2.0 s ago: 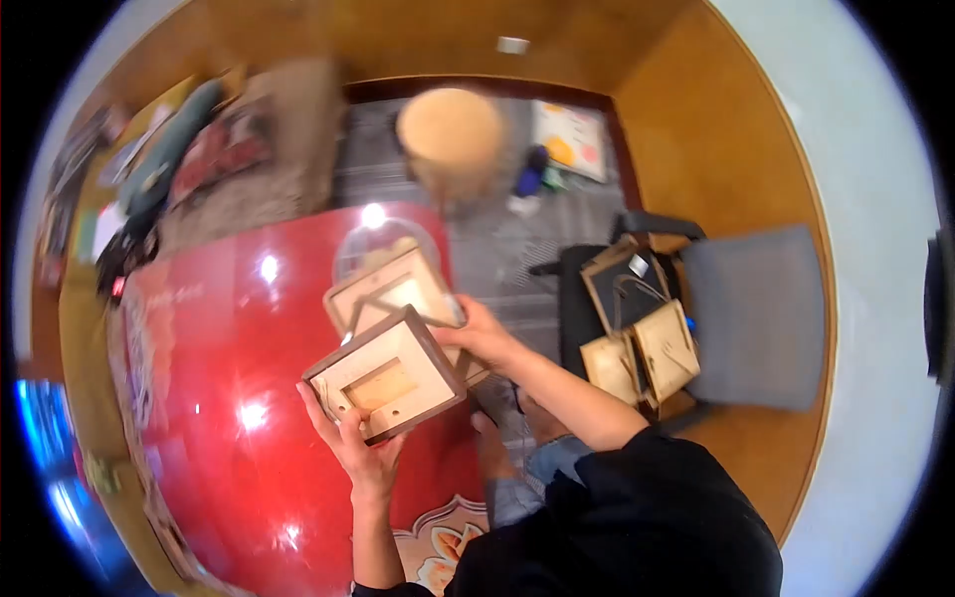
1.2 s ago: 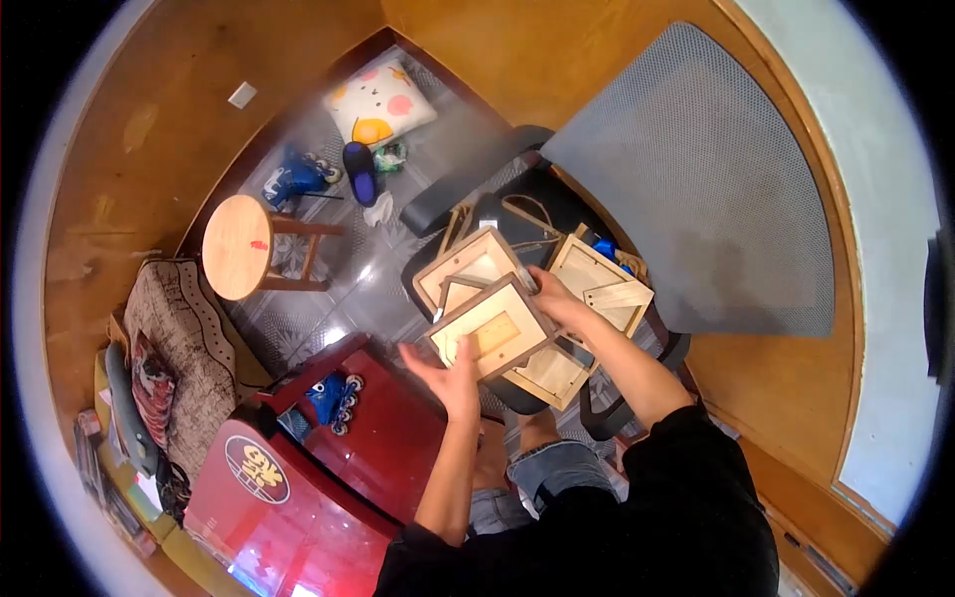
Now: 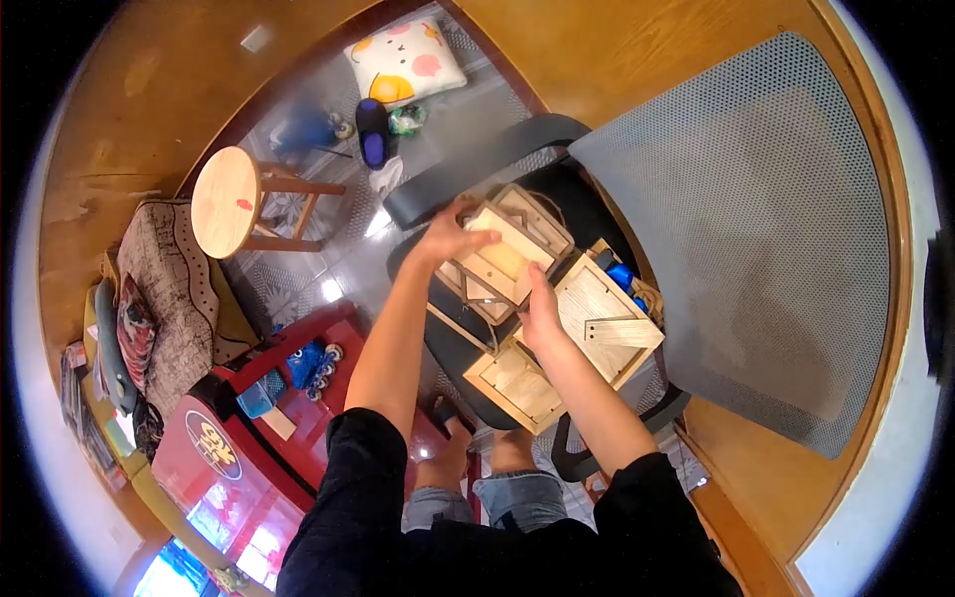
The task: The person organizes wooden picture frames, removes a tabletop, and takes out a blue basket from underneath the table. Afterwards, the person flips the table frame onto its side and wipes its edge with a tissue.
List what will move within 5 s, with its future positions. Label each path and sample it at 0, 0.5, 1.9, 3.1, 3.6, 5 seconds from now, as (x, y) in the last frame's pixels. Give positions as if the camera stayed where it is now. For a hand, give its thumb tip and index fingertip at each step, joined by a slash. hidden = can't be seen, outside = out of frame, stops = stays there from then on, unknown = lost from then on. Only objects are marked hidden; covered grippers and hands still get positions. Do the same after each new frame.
stack of wooden picture frames: (504, 254) (519, 261) hidden (378, 173) stops
red square table: (246, 478) (246, 478) outside (303, 591) (243, 574) (258, 532)
left hand: (497, 238)/(472, 205) (502, 261)/(446, 213) outside outside outside (393, 591)/outside
right hand: (536, 262)/(526, 265) (551, 314)/(557, 303) (335, 507)/(340, 502) (379, 537)/(377, 533) (259, 460)/(249, 444) (203, 437)/(189, 412)

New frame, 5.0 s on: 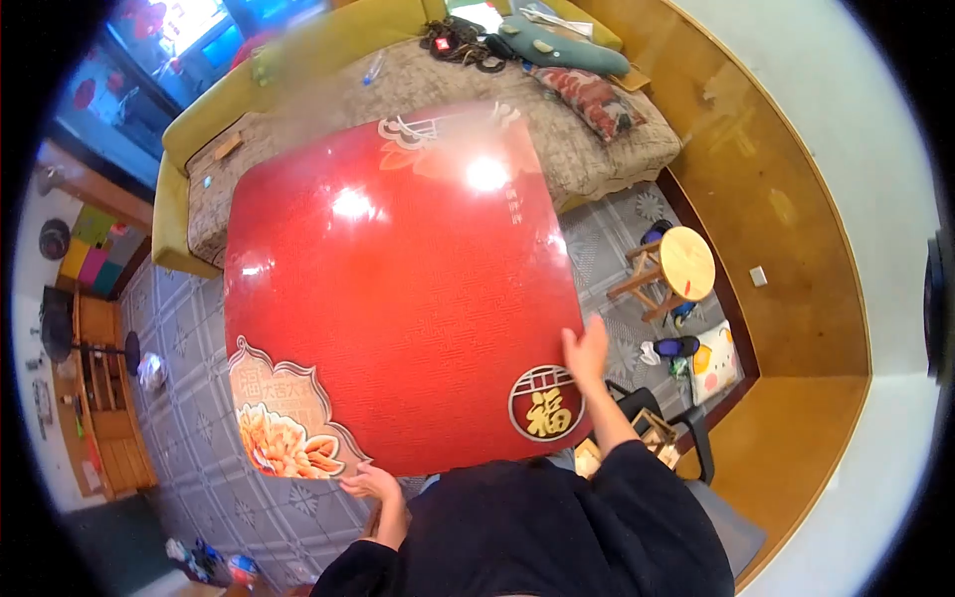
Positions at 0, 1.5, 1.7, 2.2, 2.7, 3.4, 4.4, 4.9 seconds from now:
red square table: (400, 291) (391, 271) stops
blue inline skate: hidden (556, 330) (602, 327) (627, 333) stops
blue plastic basket: hidden (539, 245) (539, 245) (539, 245) (537, 247) (714, 216) (279, 513) (222, 511)
left hand: (360, 461)/(339, 472) (528, 207)/(535, 192) (526, 207)/(533, 194) (520, 206)/(530, 196) (512, 205)/(525, 197) (544, 252)/(551, 227) (334, 479)/(329, 481) (296, 496)/(290, 505)
right hand: (567, 334)/(588, 319) (569, 329)/(575, 327) (604, 322)/(610, 323) (587, 300)/(590, 298) (529, 294)/(527, 294) (674, 339)/(677, 326) (479, 474)/(471, 473) (415, 485)/(403, 481)

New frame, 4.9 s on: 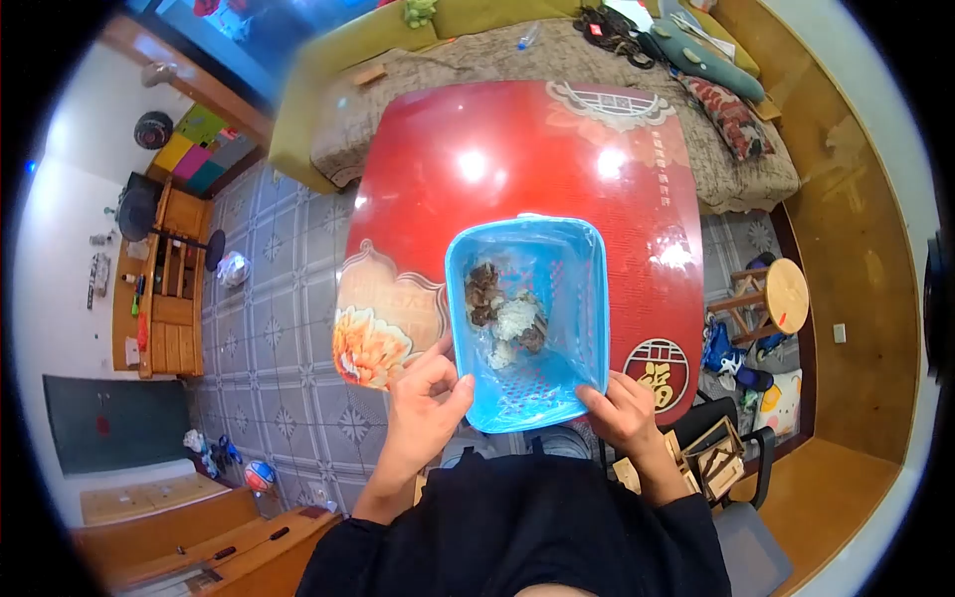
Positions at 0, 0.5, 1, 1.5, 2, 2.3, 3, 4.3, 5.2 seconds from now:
blue plastic basket: (528, 324) (217, 392) (212, 402) (175, 369) (159, 352) (155, 330) (140, 315) (139, 307) (139, 307)
left hand: (467, 384)/(453, 395) (245, 426)/(244, 434) (236, 422)/(239, 428) (198, 392)/(200, 396) (171, 368)/(172, 371) (160, 346)/(161, 349) (146, 340)/(148, 339) (134, 321)/(136, 320) (149, 333)/(150, 333)
right hand: (587, 399)/(583, 389) (311, 405)/(299, 399) (260, 401)/(251, 397) (198, 357)/(193, 357) (169, 342)/(172, 333) (165, 322)/(170, 319) (144, 304)/(148, 303) (143, 287)/(145, 287) (177, 295)/(179, 293)

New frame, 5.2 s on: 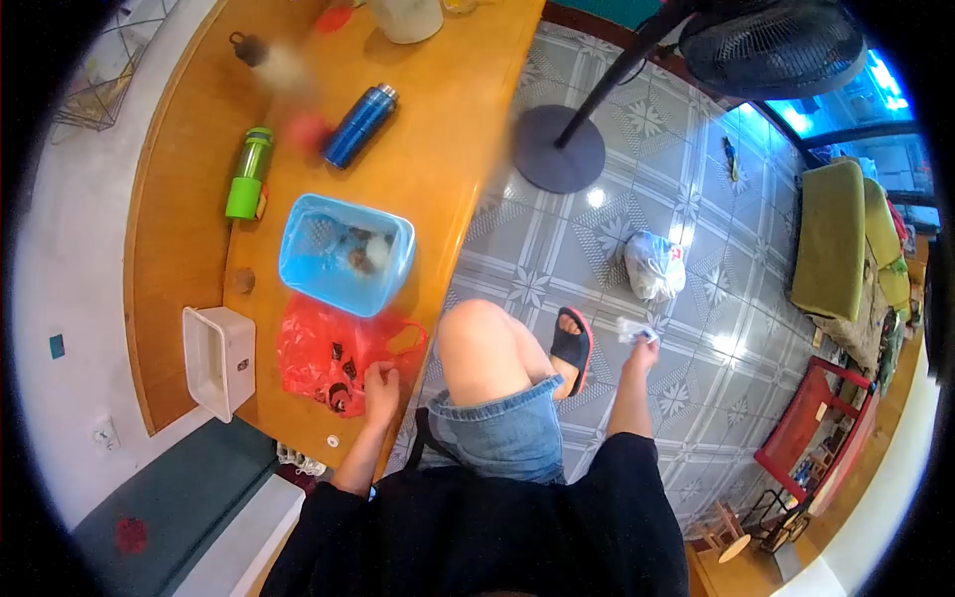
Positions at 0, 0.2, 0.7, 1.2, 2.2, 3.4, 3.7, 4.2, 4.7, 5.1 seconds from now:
red square table: (821, 430) (821, 430) (821, 430) (821, 430) (821, 430) (847, 478) (837, 480) (834, 461) (838, 464) (836, 471)
crumpled white tissue: (636, 330) (612, 251) (335, 247) (335, 247) hidden hidden hidden hidden hidden hidden
left hand: (390, 369)/(389, 367) (400, 376)/(400, 371) (423, 404)/(423, 396) (648, 367)/(647, 367) (830, 448)/(828, 447) (816, 497)/(818, 489) (814, 490)/(813, 484) (797, 489)/(794, 486) stops
right hand: (635, 330)/(639, 325) (617, 271)/(619, 264) (412, 308)/(412, 287) (702, 437)/(695, 441) (667, 493)/(666, 490) (733, 538)/(731, 542) (737, 547)/(737, 547) (781, 530)/(780, 530) (808, 510)/(810, 501) (810, 505)/(811, 498)

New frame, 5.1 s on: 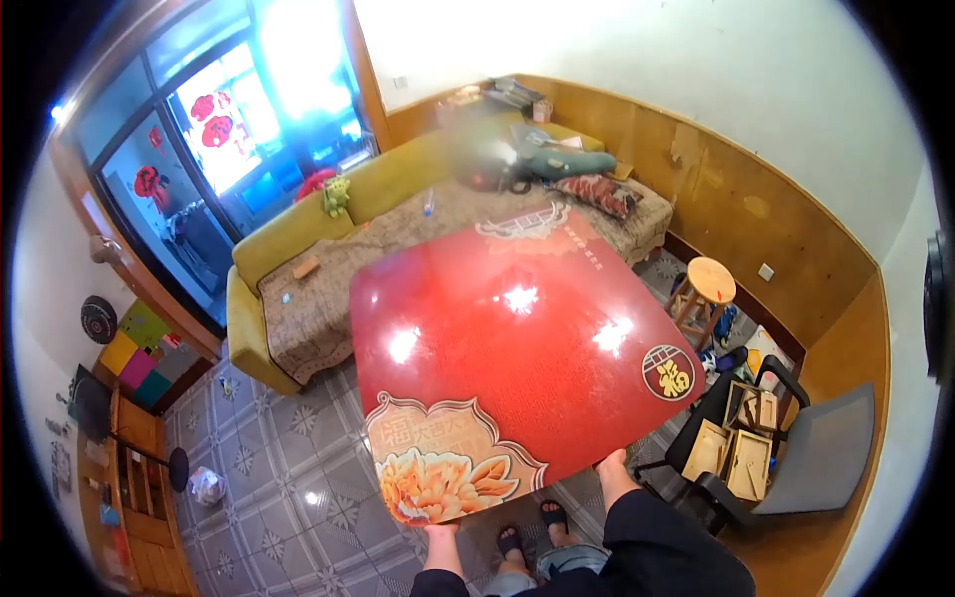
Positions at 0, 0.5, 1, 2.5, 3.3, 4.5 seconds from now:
red square table: (515, 358) (519, 381) hidden (471, 356) (439, 303) (430, 314)
right hand: (622, 430)/(609, 422) (616, 471)/(605, 461) unknown

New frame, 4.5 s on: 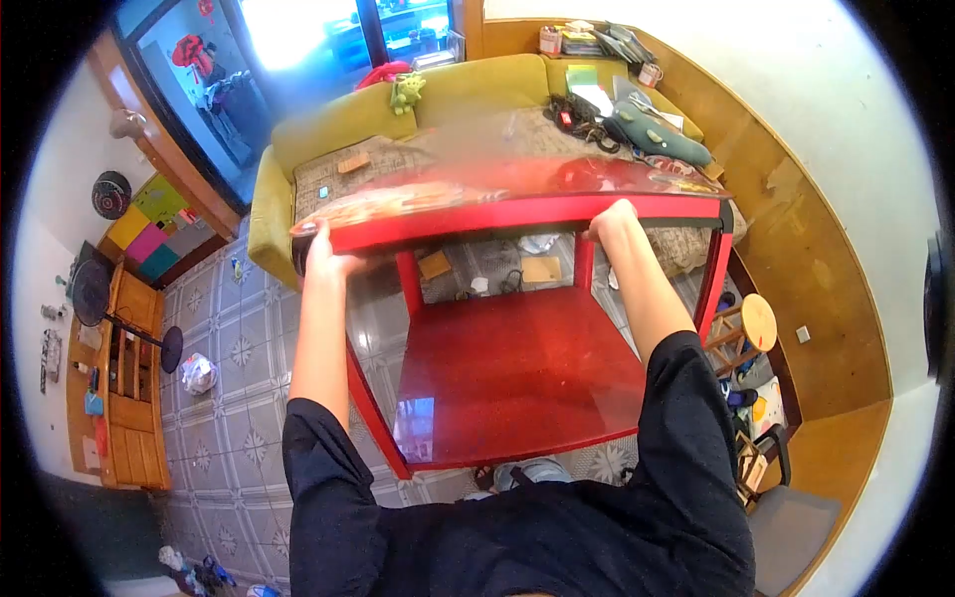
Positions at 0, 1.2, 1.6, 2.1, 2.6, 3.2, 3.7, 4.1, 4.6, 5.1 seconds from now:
red square table: (515, 298) (495, 313) (514, 303) (537, 267) (541, 282) (502, 335) (475, 341) (423, 361) (401, 366) (339, 372)
left hand: (319, 209)/(344, 212) (336, 384)/(326, 384) (325, 394)/(341, 395) (298, 309)/(325, 315) (293, 313)/(315, 321) (281, 317)/(293, 322) (271, 305)/(284, 309) (259, 296)/(272, 304) (253, 287)/(263, 292) (247, 268)/(257, 281)
right hand: (620, 215)/(599, 213) (614, 156)/(605, 151) (705, 271)/(699, 276) (719, 292)/(707, 296) (715, 298)/(704, 305) (702, 366)/(690, 371) (694, 409)/(679, 410) (661, 480)/(647, 478) (604, 534)/(592, 527) (492, 591)/(484, 580)

